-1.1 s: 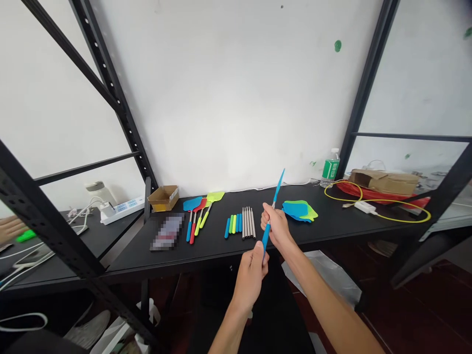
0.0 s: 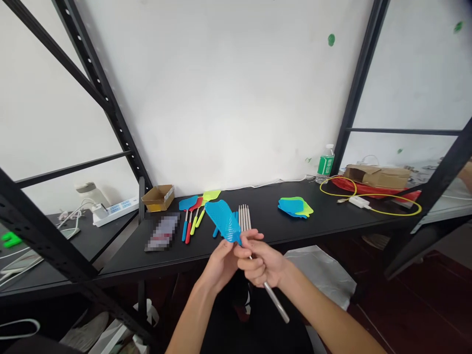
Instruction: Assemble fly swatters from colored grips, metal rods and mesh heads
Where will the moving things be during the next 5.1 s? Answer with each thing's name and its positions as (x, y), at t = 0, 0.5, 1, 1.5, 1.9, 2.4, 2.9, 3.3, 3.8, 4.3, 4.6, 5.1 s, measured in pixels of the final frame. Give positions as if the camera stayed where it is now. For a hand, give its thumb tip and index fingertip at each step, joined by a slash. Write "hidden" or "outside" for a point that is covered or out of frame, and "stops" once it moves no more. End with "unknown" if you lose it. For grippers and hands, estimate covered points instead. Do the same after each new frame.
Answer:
blue mesh swatter head: (223, 219) (176, 212) (178, 223) (237, 225) (294, 202) (287, 196) stops
metal rod: (270, 292) (262, 276) (255, 224) (254, 222) stops
lime mesh swatter head: (212, 195) (212, 195) (212, 195) (212, 195) (212, 195) (215, 196) (312, 210) (326, 216) (383, 213) (275, 178) (235, 200) (210, 220)
metal rod: (204, 207) (204, 207) (204, 207) (204, 207) (204, 207) (208, 209) (278, 229) (282, 232) (300, 221) (301, 234) (279, 267) (260, 294)
lime grip: (200, 218) (200, 218) (200, 218) (200, 218) (200, 218) (208, 218) (253, 248) (250, 249) (219, 250) (214, 226) (211, 228) (211, 228)
left hand: (233, 235)/(248, 243) (193, 223)/(200, 225) (201, 232)/(208, 237) (243, 234)/(248, 246) (208, 223)/(203, 220) (205, 222)/(200, 226) (241, 254)/(240, 252) (237, 254)/(233, 264) (214, 243)/(213, 268) (214, 229)/(210, 231) (221, 231)/(230, 227) (227, 233)/(236, 238)
right hand: (243, 236)/(248, 254) (238, 229)/(239, 243) (252, 205)/(254, 198) (256, 224)/(260, 236) (283, 213)/(280, 220) (272, 219)/(269, 227) (256, 220)/(255, 240) (257, 230)/(272, 256) (297, 214)/(306, 241) (282, 204)/(276, 210) (254, 226)/(257, 240) (235, 246)/(239, 263)

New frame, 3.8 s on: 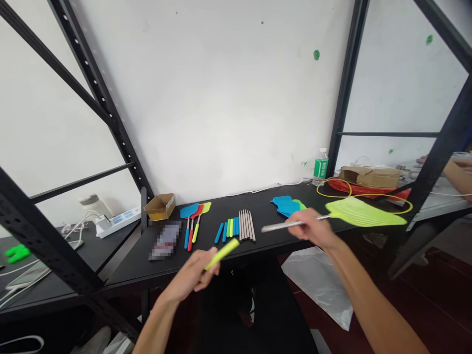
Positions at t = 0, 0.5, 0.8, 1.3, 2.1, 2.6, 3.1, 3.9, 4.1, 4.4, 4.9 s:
lime mesh swatter head: (363, 212) (271, 184) (235, 207) (211, 227) (175, 224) (225, 231) (260, 211) (284, 212) stops
metal rod: (294, 223) (297, 235) (277, 266) (260, 291) (254, 227) stops
lime grip: (222, 254) (216, 233) (213, 235) stops
left hand: (216, 248)/(216, 273) (216, 235)/(212, 237) (223, 236)/(231, 233) (228, 238)/(237, 242) (205, 232)/(214, 232) (235, 241)/(241, 255) (220, 241)/(221, 241) (200, 245)/(202, 239) (200, 247)/(204, 244) (204, 244)/(201, 240) (203, 245)/(199, 255)
right hand: (292, 217)/(302, 242) (279, 208)/(274, 214) (254, 230)/(257, 244) (237, 249)/(241, 266) (253, 216)/(255, 209) (251, 236)/(242, 242) (270, 219)/(265, 212) (270, 222)/(265, 219) (268, 224)/(263, 221) (267, 225)/(262, 223) (265, 228)/(260, 227)

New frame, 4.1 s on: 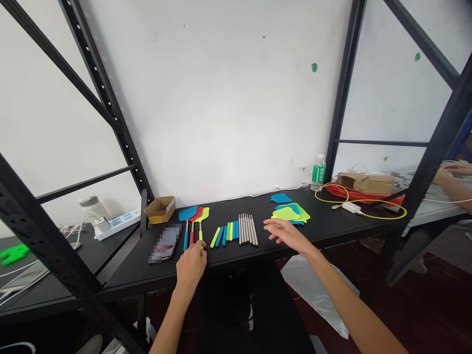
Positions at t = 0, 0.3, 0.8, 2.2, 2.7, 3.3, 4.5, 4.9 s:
lime mesh swatter head: (204, 212) (204, 212) (204, 214) (292, 198) (304, 225) (313, 221) (325, 225) (322, 229)
metal rod: (200, 225) (200, 225) (200, 227) (265, 220) (271, 236) (275, 236) stops
lime grip: (201, 236) (201, 236) (200, 240) (244, 242) (244, 244) (249, 246) (245, 237) (243, 242)
left hand: (201, 250)/(204, 247) (205, 246)/(201, 242) (204, 247)/(199, 257) (239, 252)/(230, 260) (234, 250)/(230, 250) (235, 250)/(229, 266) (229, 244)/(231, 242) (223, 245)/(219, 265)
right hand: (268, 226)/(264, 224) (267, 228)/(262, 226) (266, 231)/(261, 230) (266, 222)/(263, 241) (262, 227)/(274, 252) (265, 229)/(270, 254) (272, 223)/(272, 249) (269, 226)/(266, 253)

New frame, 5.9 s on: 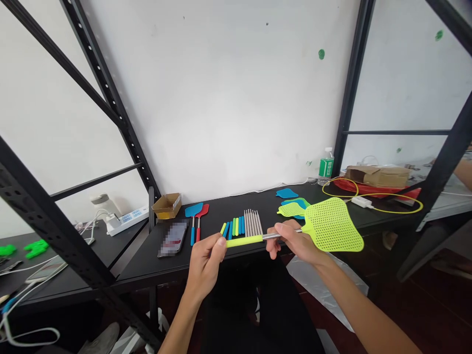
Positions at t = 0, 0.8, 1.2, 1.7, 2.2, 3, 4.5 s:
lime mesh swatter head: (333, 225) (259, 199) (267, 191) (240, 208) (223, 226) (201, 215) (225, 220)
metal rod: (282, 233) (298, 245) (284, 239) (276, 269) (277, 309) (259, 278) (262, 222)
lime grip: (244, 241) (215, 233) (221, 232) stops
left hand: (223, 239)/(221, 261) (212, 238)/(210, 238) (220, 239)/(217, 237) (239, 237)/(247, 235) (234, 253)/(253, 257) (219, 231)/(220, 236) (231, 233)/(236, 242)
right hand: (273, 224)/(267, 251) (272, 217)/(269, 225) (275, 212)/(273, 219) (256, 233)/(259, 241) (251, 259)/(254, 266) (237, 249)/(236, 262) (263, 221)/(257, 216)

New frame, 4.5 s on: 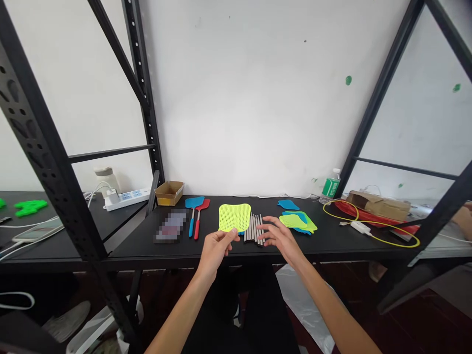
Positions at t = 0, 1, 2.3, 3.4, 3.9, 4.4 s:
lime mesh swatter head: (235, 217) (296, 211) stops
red mesh swatter head: (204, 204) (204, 204) (335, 232) (275, 200) (235, 220) (236, 216)
metal rod: (198, 215) (198, 215) (291, 235) (298, 256) (277, 293) (270, 287)
red grip: (196, 229) (203, 224) (266, 239) (217, 228) stops
left hand: (237, 231)/(239, 241) (208, 235)/(208, 236) (254, 246)/(255, 240) (215, 233)/(212, 234) (251, 242)/(266, 248) (249, 236)/(248, 256)
right hand: (269, 226)/(262, 220) (290, 227)/(289, 218) (281, 222)/(286, 246) (285, 221)/(279, 230) (260, 246)/(262, 259) (253, 243)/(252, 260)

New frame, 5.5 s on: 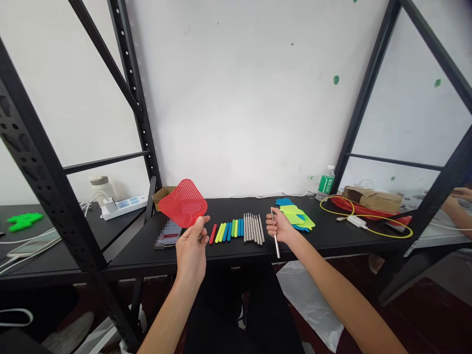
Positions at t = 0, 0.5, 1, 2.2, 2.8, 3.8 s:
red mesh swatter head: (183, 204) (195, 203) (252, 233) (295, 211) stops
metal rod: (275, 234) (263, 229) (267, 225) stops
blue mesh swatter head: (194, 207) (194, 207) (194, 207) (242, 205) (317, 238) (272, 199)
metal rod: (193, 219) (193, 219) (193, 219) (228, 214) (285, 236) (298, 252)
blue grip: (191, 232) (191, 232) (191, 232) (215, 223) (253, 238) (214, 230)
left hand: (203, 219)/(206, 222) (211, 222)/(215, 227) (248, 244)/(249, 255) (211, 229)/(214, 224) (242, 241)/(246, 236) (211, 235)/(208, 236)
right hand: (270, 208)/(272, 218) (262, 214)/(264, 211) (261, 236)/(252, 236) (276, 224)/(268, 225) (272, 223)/(272, 248) (281, 219)/(274, 225)

